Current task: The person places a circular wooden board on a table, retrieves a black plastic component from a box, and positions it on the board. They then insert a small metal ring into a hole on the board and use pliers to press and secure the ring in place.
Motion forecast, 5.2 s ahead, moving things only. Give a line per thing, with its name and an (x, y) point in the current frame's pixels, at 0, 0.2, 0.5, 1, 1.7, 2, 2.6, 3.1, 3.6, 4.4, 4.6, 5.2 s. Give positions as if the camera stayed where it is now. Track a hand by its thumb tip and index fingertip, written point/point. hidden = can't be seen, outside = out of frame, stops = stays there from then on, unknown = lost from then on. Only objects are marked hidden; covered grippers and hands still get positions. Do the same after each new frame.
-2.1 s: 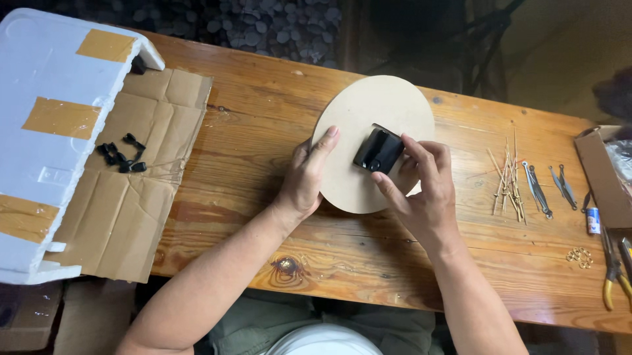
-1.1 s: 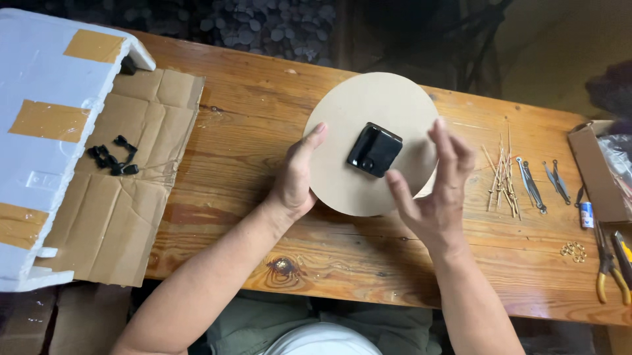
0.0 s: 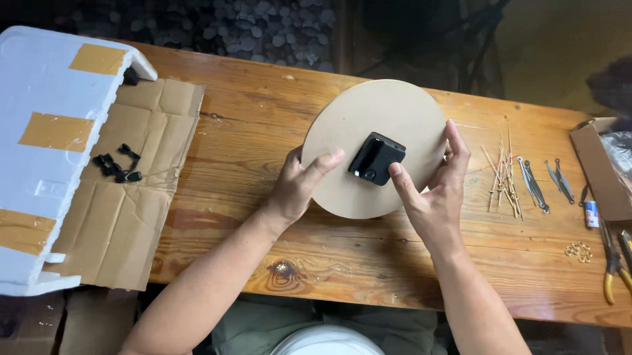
round wooden board: (375, 149) (373, 149) (375, 147) (377, 149) (387, 157) (402, 186) (386, 209) (384, 209) stops
left hand: (336, 152)/(344, 142) (347, 154)/(346, 145) (357, 164)/(324, 123) (359, 159)/(317, 132) (361, 172)/(327, 148) (363, 207)/(359, 179) (346, 241)/(366, 218) (334, 255)/(364, 224) (375, 250)/(377, 221) (376, 248)/(387, 221) (383, 246)/(388, 219) (388, 241)/(391, 221)
right hand: (393, 168)/(455, 122) (394, 166)/(454, 122) (390, 168)/(458, 122) (384, 174)/(459, 129) (391, 173)/(447, 163) (413, 196)/(456, 199) (428, 220)/(429, 225) (428, 245)/(415, 222) (398, 247)/(395, 213) (397, 245)/(393, 216) (401, 244)/(394, 216) (598, 245)/(599, 240)

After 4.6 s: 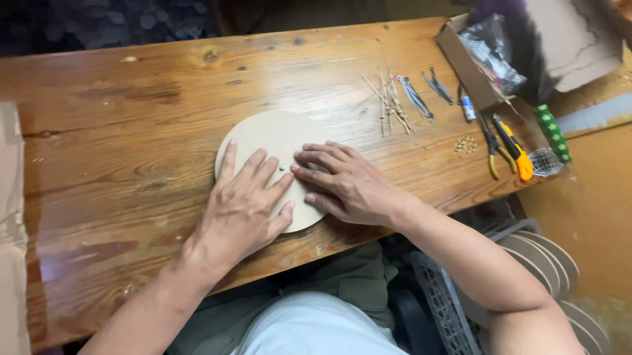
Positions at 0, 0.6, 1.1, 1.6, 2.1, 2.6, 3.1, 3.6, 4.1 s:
flat brass washer: hidden hidden hidden hidden hidden (434, 143) (460, 147) (460, 143) hidden
right hand: (306, 199)/(293, 174) (476, 135)/(476, 130) (476, 149)/(474, 147) (475, 147)/(473, 145) (484, 138)/(490, 135) (434, 138)/(434, 135) (465, 148)/(466, 148) (466, 146)/(466, 145) (335, 170)/(328, 161)

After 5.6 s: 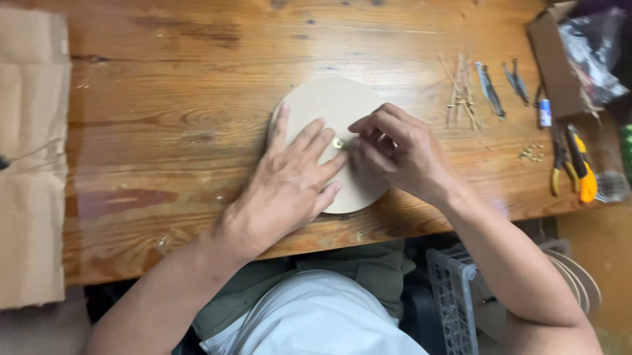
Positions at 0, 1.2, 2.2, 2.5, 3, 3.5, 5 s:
small brass ring nut: hidden (533, 145) (336, 141) (333, 143) (331, 144) hidden hidden
left hand: (343, 184)/(346, 156) (340, 187)/(343, 156) (338, 189)/(340, 154) (337, 188)/(338, 156) (338, 186)/(338, 158) (334, 182)/(335, 165) (340, 182)/(343, 161)
right hand: (356, 142)/(355, 135) (541, 145)/(549, 146) (345, 147)/(341, 138) (339, 148)/(333, 136) (344, 146)/(340, 138) (335, 151)/(330, 146) (337, 149)/(334, 141)

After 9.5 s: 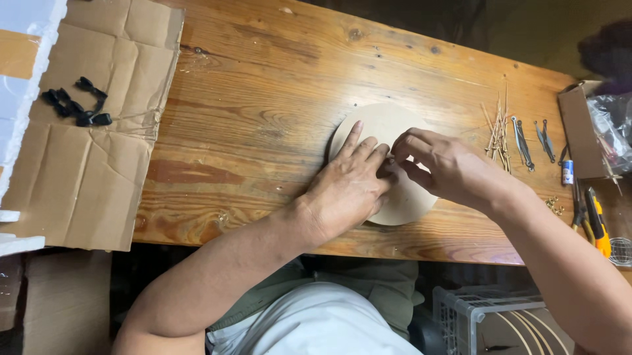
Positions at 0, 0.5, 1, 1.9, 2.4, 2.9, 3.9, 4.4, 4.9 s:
yellow-handled needle-nose pliers: (579, 213) (579, 213) (579, 213) (579, 213) (579, 213) (579, 213) (572, 201) (583, 201) (599, 216)
left hand: (387, 199)/(385, 184) (387, 200)/(383, 184) (386, 200)/(382, 184) (387, 199)/(382, 184) (387, 201)/(382, 185) (388, 202)/(392, 181) (383, 202)/(395, 173) (386, 173)/(383, 163) (390, 162)/(386, 159)
right hand: (404, 169)/(400, 156) (397, 168)/(391, 153) (396, 172)/(396, 158) (400, 166)/(397, 158) (398, 171)/(398, 158) (445, 175)/(449, 168) (572, 207)/(586, 213) (584, 208)/(593, 209) (615, 209)/(585, 208)

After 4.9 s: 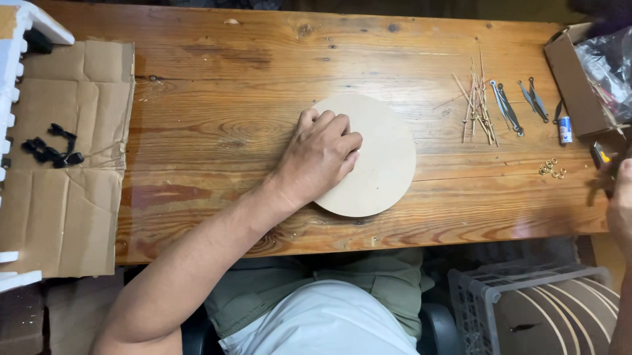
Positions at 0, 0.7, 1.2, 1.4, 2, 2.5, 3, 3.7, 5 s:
yellow-handled needle-nose pliers: (609, 174) (439, 157) (431, 155) (425, 155) (403, 156) (401, 151) stops
left hand: (356, 153)/(349, 150) (352, 162)/(346, 150) (337, 167)/(328, 125) (332, 164)/(323, 124) (332, 166)/(323, 129) (341, 163)/(338, 142) (358, 160)/(358, 152) (345, 162)/(349, 148) (351, 161)/(354, 145)
right hand: (624, 164)/(593, 166) (449, 166)/(454, 168) (439, 169)/(453, 164) (429, 169)/(450, 165) (408, 166)/(425, 162) (401, 166)/(420, 156) (399, 166)/(416, 154) (403, 160)/(425, 155) (404, 159)/(426, 154)

